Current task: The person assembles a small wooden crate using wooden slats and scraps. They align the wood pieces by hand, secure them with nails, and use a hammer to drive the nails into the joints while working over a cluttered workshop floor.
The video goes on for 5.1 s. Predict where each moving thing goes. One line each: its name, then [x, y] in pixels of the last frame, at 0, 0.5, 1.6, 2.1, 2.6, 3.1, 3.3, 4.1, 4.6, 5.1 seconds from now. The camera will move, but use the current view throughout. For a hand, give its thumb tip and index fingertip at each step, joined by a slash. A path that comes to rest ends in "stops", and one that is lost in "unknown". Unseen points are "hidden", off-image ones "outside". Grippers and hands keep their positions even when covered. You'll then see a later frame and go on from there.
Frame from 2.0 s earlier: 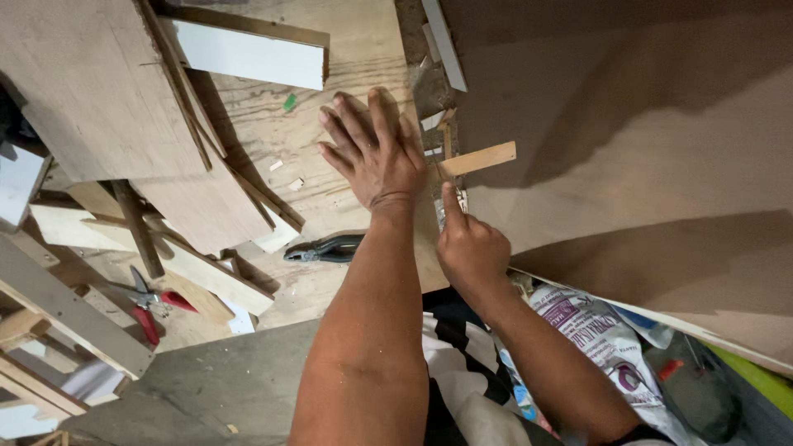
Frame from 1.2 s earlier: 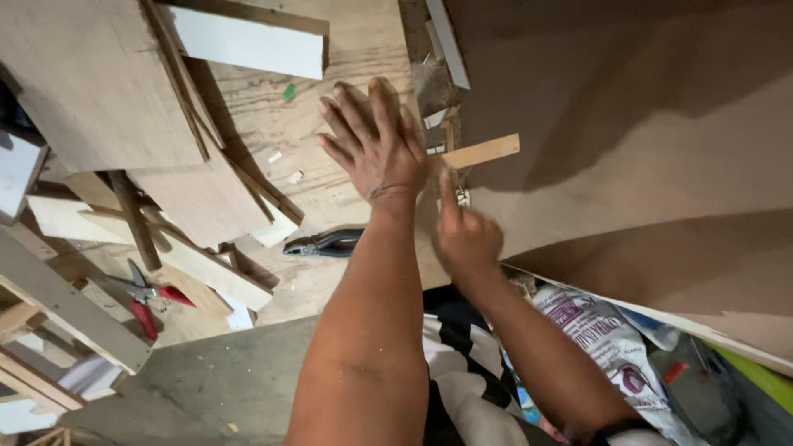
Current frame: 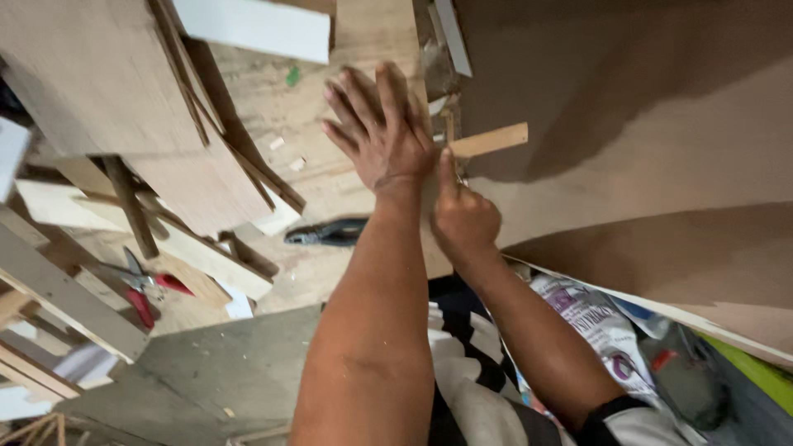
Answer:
right hand: [455, 200]/[456, 152] [444, 177]/[445, 129] [453, 195]/[458, 146] [449, 184]/[446, 134] [449, 188]/[451, 143] [442, 169]/[449, 129] [450, 186]/[455, 143] [455, 202]/[456, 155] [440, 178]/[452, 145] [449, 179]/[459, 145]

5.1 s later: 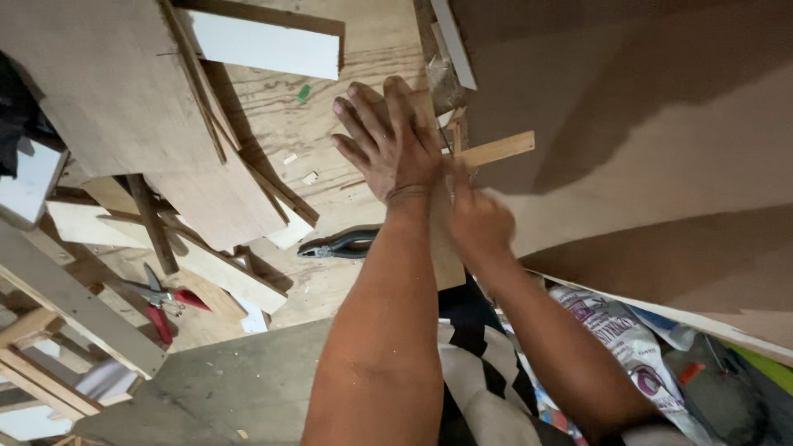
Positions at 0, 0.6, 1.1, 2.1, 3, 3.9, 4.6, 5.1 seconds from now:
red hacksaw blade: [449, 149] [439, 140] [441, 144] [447, 149] [454, 163] [450, 156] [457, 164] [445, 151]
right hand: [454, 186]/[463, 151] [447, 181]/[452, 142] [444, 181]/[448, 164] [457, 190]/[468, 173] [461, 201]/[470, 199] [462, 208]/[469, 179] [464, 211]/[472, 188] [454, 198]/[465, 161]

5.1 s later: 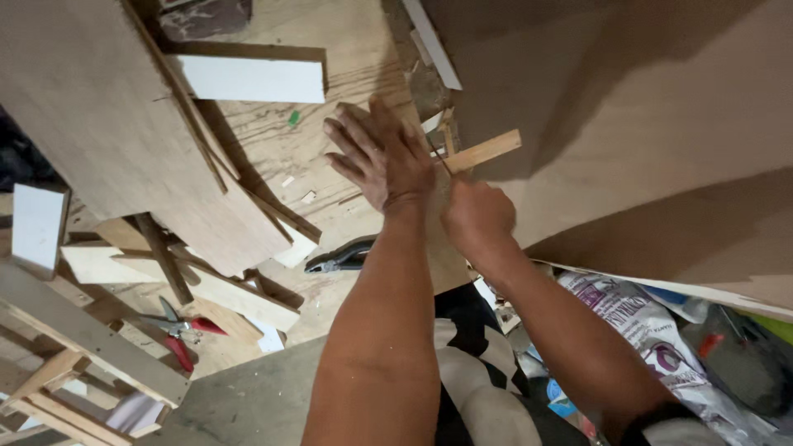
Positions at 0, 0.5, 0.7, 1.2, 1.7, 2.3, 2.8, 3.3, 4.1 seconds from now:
red hacksaw blade: [441, 160] [449, 168] [445, 164] [446, 166] [442, 162] [451, 176] [450, 173] [445, 166] [451, 171]
right hand: [453, 204]/[461, 168] [464, 214]/[470, 207] [462, 210]/[468, 193] [463, 208]/[465, 187] [459, 200]/[463, 203] [465, 224]/[472, 211] [464, 220]/[471, 196] [460, 215]/[463, 218] [471, 219]/[476, 205]

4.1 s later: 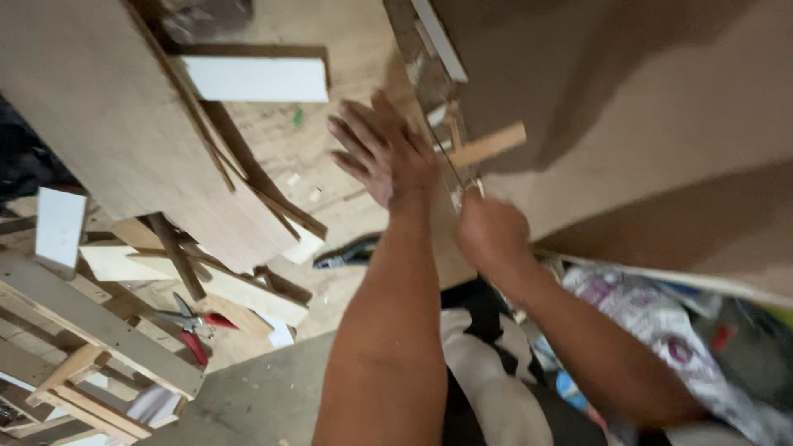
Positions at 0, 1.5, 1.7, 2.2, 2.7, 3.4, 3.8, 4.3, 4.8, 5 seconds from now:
red hacksaw blade: [450, 164] [445, 158] [436, 145] [434, 143] [439, 148] [454, 172] [438, 143] [440, 152] [438, 146] [449, 165]
right hand: [471, 211]/[476, 197] [462, 203]/[466, 199] [455, 188]/[460, 181] [455, 193]/[456, 198] [458, 199]/[458, 186] [473, 214]/[478, 197] [453, 179]/[452, 168] [458, 194]/[461, 183] [452, 186]/[456, 178] [461, 209]/[467, 206]

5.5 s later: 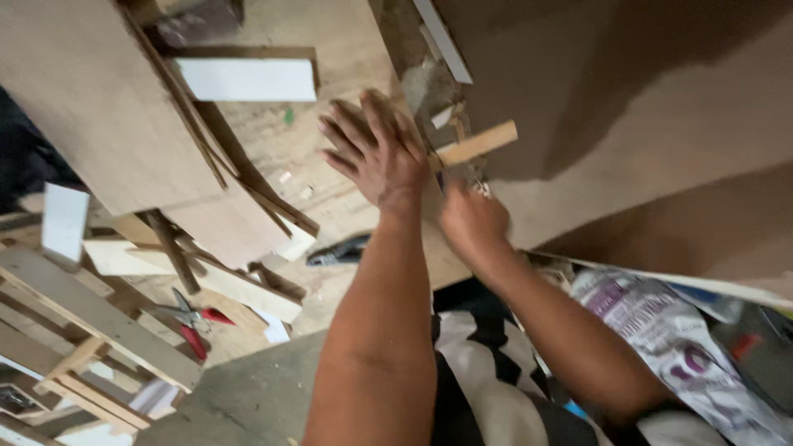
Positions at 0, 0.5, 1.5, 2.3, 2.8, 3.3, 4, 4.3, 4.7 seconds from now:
red hacksaw blade: [436, 161] [441, 168] [444, 167] [446, 162] [441, 164] [442, 167] [438, 165] [439, 174] [425, 146]
right hand: [452, 199]/[458, 187] [456, 204]/[464, 187] [462, 212]/[469, 177] [462, 204]/[470, 184] [457, 205]/[466, 186] [461, 208]/[468, 180] [452, 196]/[458, 183] [459, 214]/[463, 179] [443, 191]/[448, 189]

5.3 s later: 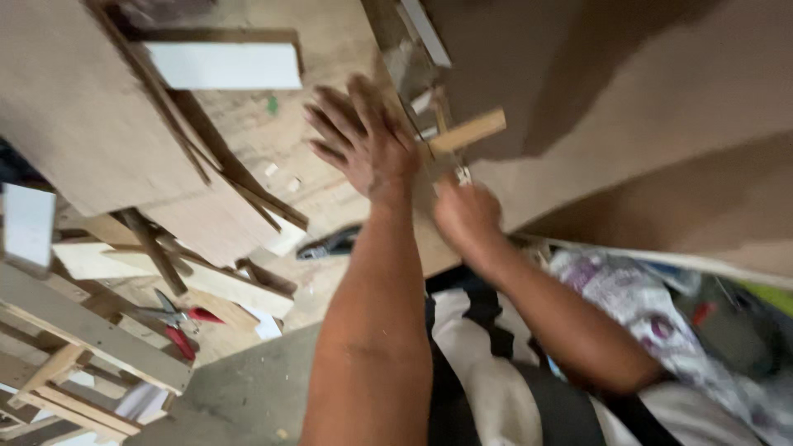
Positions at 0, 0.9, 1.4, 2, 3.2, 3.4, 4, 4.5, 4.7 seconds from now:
short wooden slat: [466, 133] [417, 205] [387, 249] [209, 419] outside outside outside stops
red hacksaw blade: [429, 155] [423, 113] [355, 202] [176, 282] [132, 309] stops
red-handled shears: [177, 318] [177, 318] [177, 318] [177, 318] [170, 308] [154, 327] outside outside outside
left hand: [387, 105]/[350, 72] [399, 113]/[352, 84] [382, 269]/[371, 246] [211, 431]/[223, 405] outside outside outside stops
right hand: [446, 198]/[453, 180] [436, 153]/[431, 160] [416, 217]/[411, 221] [263, 266]/[262, 243] [178, 329]/[164, 285] [142, 347]/[153, 317] outside outside outside

